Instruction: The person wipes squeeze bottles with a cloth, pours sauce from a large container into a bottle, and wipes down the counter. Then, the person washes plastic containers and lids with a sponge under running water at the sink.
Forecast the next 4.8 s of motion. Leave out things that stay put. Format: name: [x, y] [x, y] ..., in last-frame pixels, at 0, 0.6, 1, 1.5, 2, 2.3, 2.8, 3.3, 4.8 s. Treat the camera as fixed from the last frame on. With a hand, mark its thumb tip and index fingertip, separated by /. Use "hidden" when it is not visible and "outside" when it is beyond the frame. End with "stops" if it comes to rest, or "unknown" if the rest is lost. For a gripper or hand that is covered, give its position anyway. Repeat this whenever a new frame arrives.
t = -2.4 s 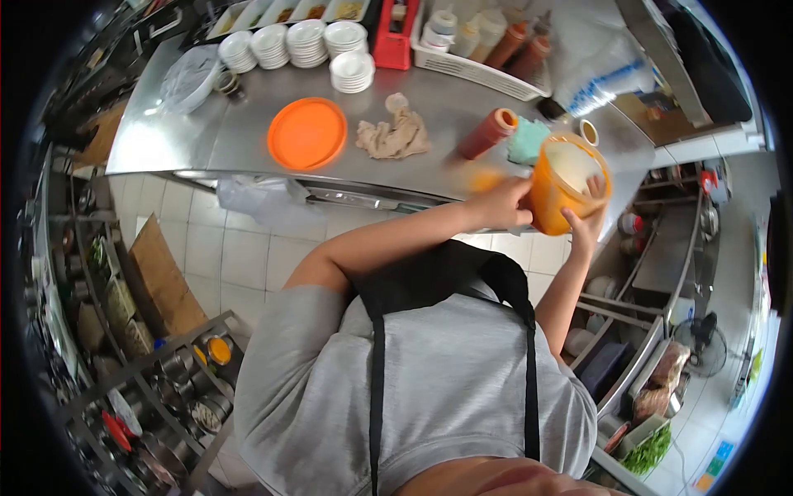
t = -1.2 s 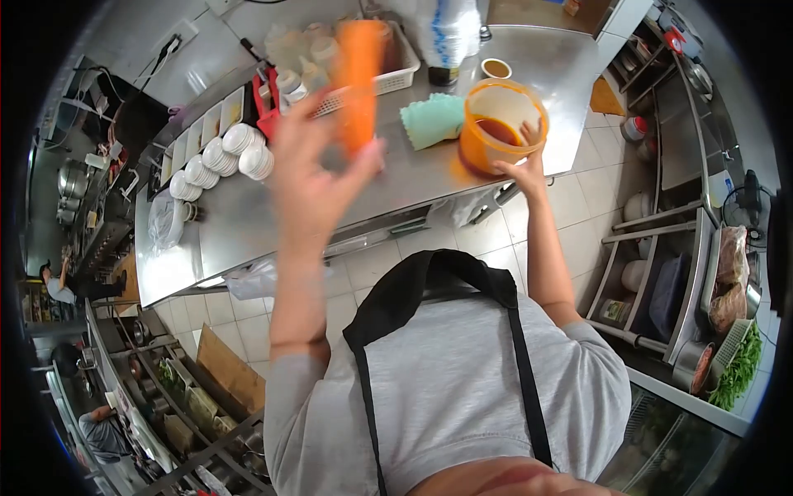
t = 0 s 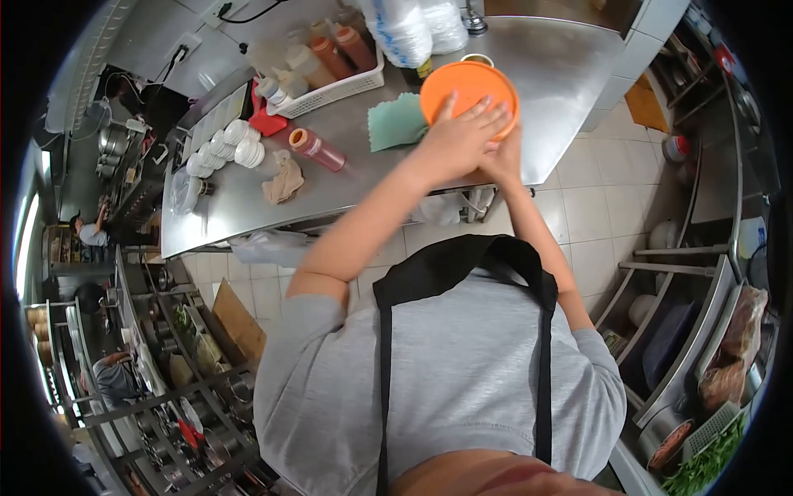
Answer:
orange plastic sauce container: [471, 130] [483, 117] [643, 159] [615, 135] hidden hidden hidden hidden hidden
round orange lid: [468, 99] [487, 88] [648, 155] [620, 122] hidden hidden hidden hidden hidden
labelled red sauce squeeze bottle: [318, 150] [318, 150] [318, 150] [318, 150] [318, 150] [318, 150] [318, 150] [318, 150] [239, 169]
translucent nozzle cap: [283, 157] [283, 157] [283, 157] [283, 157] [283, 157] [283, 157] [283, 157] [283, 157] [226, 143]
beige cloth: [283, 184] [283, 184] [283, 184] [283, 184] [283, 184] [283, 184] [283, 184] [281, 182] [215, 197]
green cloth: [395, 123] [395, 123] [395, 123] [395, 123] [395, 123] [395, 123] [390, 126] [387, 119] [328, 129]
left hand: [493, 141]/[500, 109] [453, 87]/[434, 73] [538, 106]/[537, 98] [571, 138]/[569, 130] [547, 143]/[543, 133] [512, 160]/[507, 146] [337, 264]/[328, 254] [278, 195]/[272, 188] [219, 148]/[234, 134]
right hand: [461, 142]/[510, 99] [531, 92]/[527, 95] [674, 157]/[672, 166] [628, 130]/[633, 139] [575, 93]/[571, 94] [617, 113]/[617, 114] [402, 126]/[398, 112] [376, 138]/[374, 118] [248, 185]/[253, 170]

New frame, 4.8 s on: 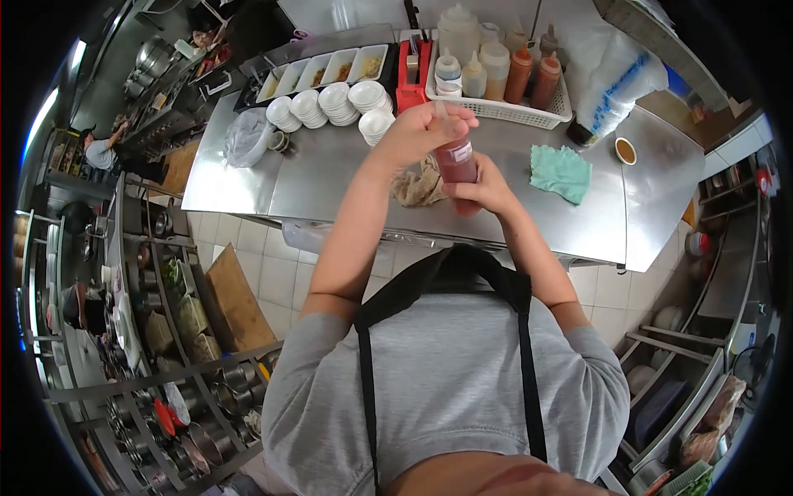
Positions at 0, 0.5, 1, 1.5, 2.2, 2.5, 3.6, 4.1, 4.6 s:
labelled red sauce squeeze bottle: [457, 164] [454, 161] [457, 168] [456, 133] [455, 143] [444, 127] [447, 160] [494, 146] [447, 150]
translucent nozzle cap: [444, 118] [443, 108] [447, 108] [448, 91] [435, 92] [428, 89] [442, 108] [490, 116] hidden
beige cloth: [419, 186] [419, 186] [419, 186] [419, 186] [419, 186] [419, 186] [419, 186] [431, 177] [422, 112]
left hand: [461, 124]/[471, 116] [464, 112]/[476, 108] [445, 110]/[491, 86] [453, 69]/[468, 76] [429, 34]/[464, 43] [410, 43]/[445, 85] [464, 106]/[470, 79] [440, 172]/[425, 169] [444, 122]/[423, 114]
right hand: [447, 187]/[446, 167] [440, 179]/[446, 159] [460, 198]/[437, 175] [448, 154]/[468, 133] [452, 162]/[440, 146] [436, 153]/[446, 131] [431, 174]/[438, 141] [476, 159]/[494, 142] [440, 162]/[462, 142]

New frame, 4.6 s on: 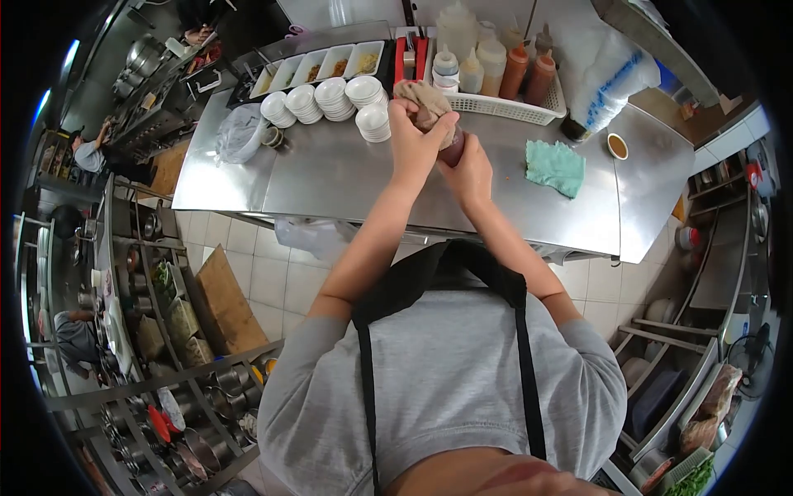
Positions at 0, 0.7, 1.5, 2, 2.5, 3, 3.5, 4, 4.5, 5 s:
labelled red sauce squeeze bottle: [449, 143] [429, 181] [430, 131] [430, 131] [438, 131] [443, 132] [444, 130] [426, 142] [542, 74] [541, 86]
translucent nozzle cap: hidden hidden [441, 116] [441, 116] [441, 117] [441, 117] [441, 117] [411, 134] [548, 63] [545, 72]
beige cloth: [425, 104] [424, 126] [365, 144] [406, 165] [446, 142] [441, 129] [419, 157] [417, 161] [416, 165] [508, 144]
left hand: [447, 115]/[424, 107] [421, 121]/[438, 101] [345, 127]/[357, 102] [329, 152]/[329, 127] [394, 127]/[396, 118] [422, 127]/[429, 120] [442, 159]/[438, 143] [453, 149]/[443, 126] [411, 169]/[398, 153] [529, 182]/[523, 149]
right hand: [440, 155]/[462, 136] [429, 197]/[410, 174] [452, 144]/[479, 105] [464, 144]/[458, 142] [489, 117]/[485, 102] [433, 137]/[447, 117] [441, 143]/[455, 103] [422, 153]/[418, 119] [526, 70]/[551, 55] [548, 149]/[553, 138]

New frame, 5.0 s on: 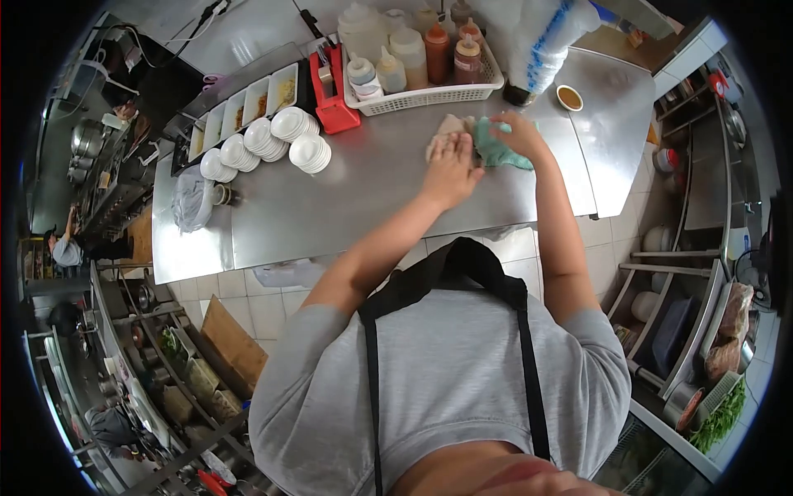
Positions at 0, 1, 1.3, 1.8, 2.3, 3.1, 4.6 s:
beige cloth: [449, 134] [356, 191] [364, 211] [335, 144] [356, 178] [362, 163] [338, 167]
green cloth: [498, 145] [522, 139] stops
clear squeeze bottle of dark sauce: [390, 73] [390, 73] [393, 66] [399, 99] [399, 162] [373, 153] [367, 156]
left hand: [480, 169]/[465, 136] [317, 186]/[334, 170] [336, 185]/[351, 175] [306, 140]/[326, 121] [376, 160]/[395, 139] [370, 150]/[356, 136] [355, 156]/[346, 143]
right hand: [493, 127]/[496, 112] [379, 89]/[406, 68] [382, 81]/[406, 59] [395, 101]/[399, 72] [394, 182]/[391, 149] [362, 161]/[364, 136] [363, 184]/[360, 154]

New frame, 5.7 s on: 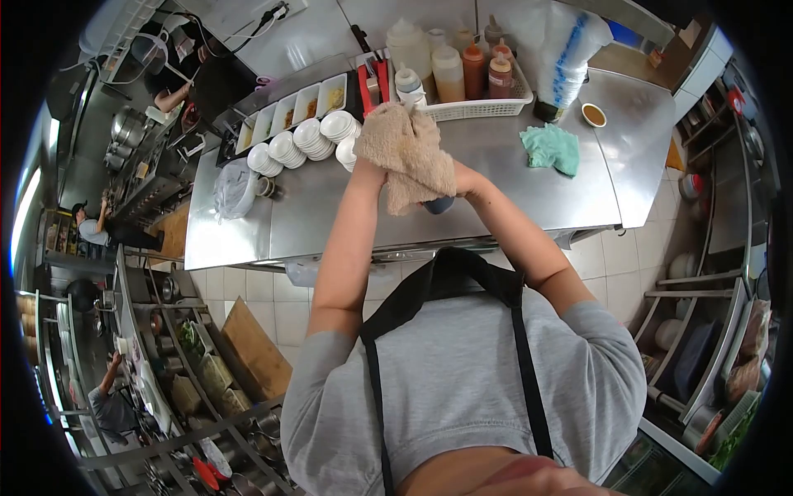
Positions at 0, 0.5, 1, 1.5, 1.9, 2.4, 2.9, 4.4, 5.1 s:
beige cloth: [405, 153] [399, 147] [402, 145] [394, 129] [396, 147] [346, 153] [378, 148] [367, 172] [381, 152]
clear squeeze bottle of dark sauce: [425, 176] [412, 151] [420, 157] [422, 131] [422, 162] [431, 139] [415, 147] [412, 160] [419, 156]
left hand: [409, 122]/[407, 104] [417, 123]/[399, 108] [410, 142]/[395, 125] [378, 112]/[379, 99] [399, 130]/[390, 109] [339, 132]/[340, 110] [392, 134]/[381, 109] [385, 131]/[391, 112] [392, 132]/[374, 108]
right hand: [414, 184]/[402, 161] [402, 172]/[405, 141] [405, 162]/[407, 129] [415, 147]/[430, 113] [413, 163]/[415, 134] [417, 163]/[422, 118] [409, 168]/[418, 130] [399, 173]/[398, 148] [435, 135]/[414, 140]

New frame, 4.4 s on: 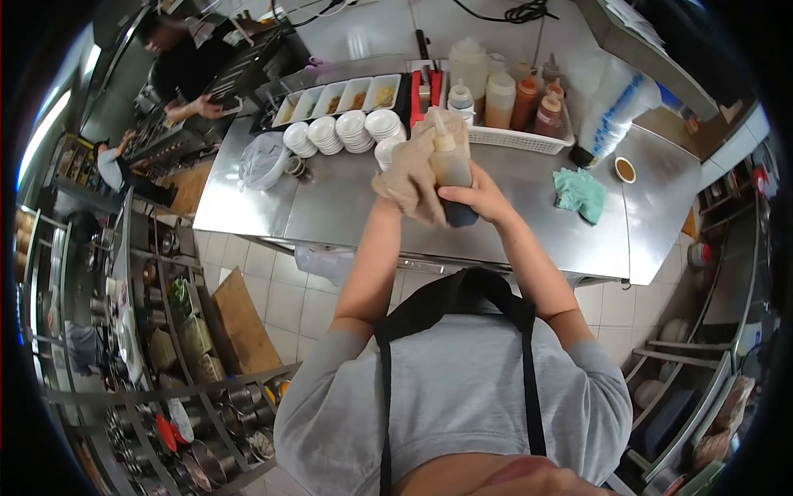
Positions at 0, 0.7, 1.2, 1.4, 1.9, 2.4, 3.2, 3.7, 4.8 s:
beige cloth: [413, 177] [428, 162] [458, 185] [443, 188] [436, 191] [461, 205] [395, 192] [444, 205] [465, 183]
clear squeeze bottle of dark sauce: [452, 176] [463, 173] [464, 162] [442, 162] [457, 178] [462, 164] [524, 104] [522, 112] [522, 112]
clear squeeze bottle of amber sauce: [499, 100] [499, 100] [499, 100] [499, 100] [499, 100] [499, 100] [499, 100] [497, 103] [463, 157]
left hand: [439, 143]/[448, 126] [444, 145]/[432, 117] [489, 184]/[470, 156] [454, 175]/[453, 156] [456, 167]/[462, 159] [487, 183]/[476, 149] [416, 202]/[421, 191] [463, 215]/[461, 189] [488, 160]/[463, 139]
right hand: [442, 185]/[444, 161] [482, 158]/[461, 158] [494, 170]/[485, 162] [489, 166]/[492, 155] [446, 169]/[449, 150] [460, 155]/[472, 138] [517, 86]/[528, 75] [492, 86]/[500, 64] [456, 158]/[474, 139]

